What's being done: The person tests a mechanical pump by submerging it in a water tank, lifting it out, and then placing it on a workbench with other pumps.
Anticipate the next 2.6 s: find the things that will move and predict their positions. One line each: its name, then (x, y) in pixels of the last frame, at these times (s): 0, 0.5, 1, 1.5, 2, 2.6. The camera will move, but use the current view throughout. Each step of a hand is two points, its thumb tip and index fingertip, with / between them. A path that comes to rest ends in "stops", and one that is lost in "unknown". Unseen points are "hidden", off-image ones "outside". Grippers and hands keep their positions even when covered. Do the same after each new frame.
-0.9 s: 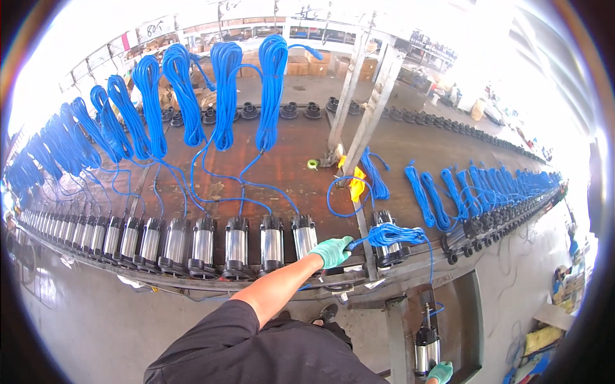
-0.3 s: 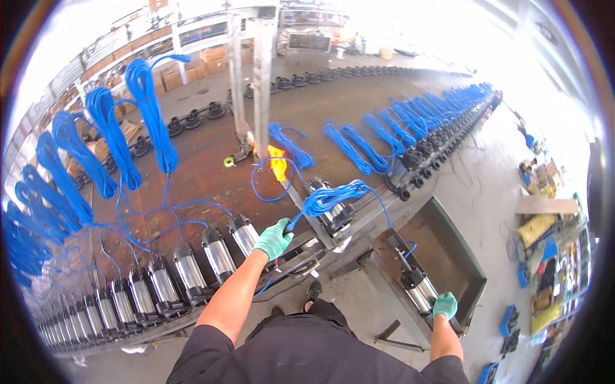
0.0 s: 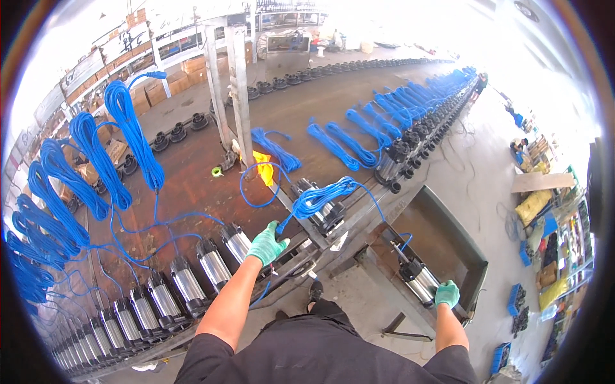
coiled blue power cable with plug: (319, 199) (326, 197) (332, 196) (330, 196) (321, 195) (321, 195)
blue air hose with nozzle: (262, 293) (262, 293) (262, 293) (273, 273) (283, 254) (168, 275)
left hand: (288, 241)/(276, 222) (286, 234)/(278, 229) (292, 225)/(287, 229) (292, 226)/(288, 233) (292, 246)/(291, 241) (162, 193)/(156, 162)

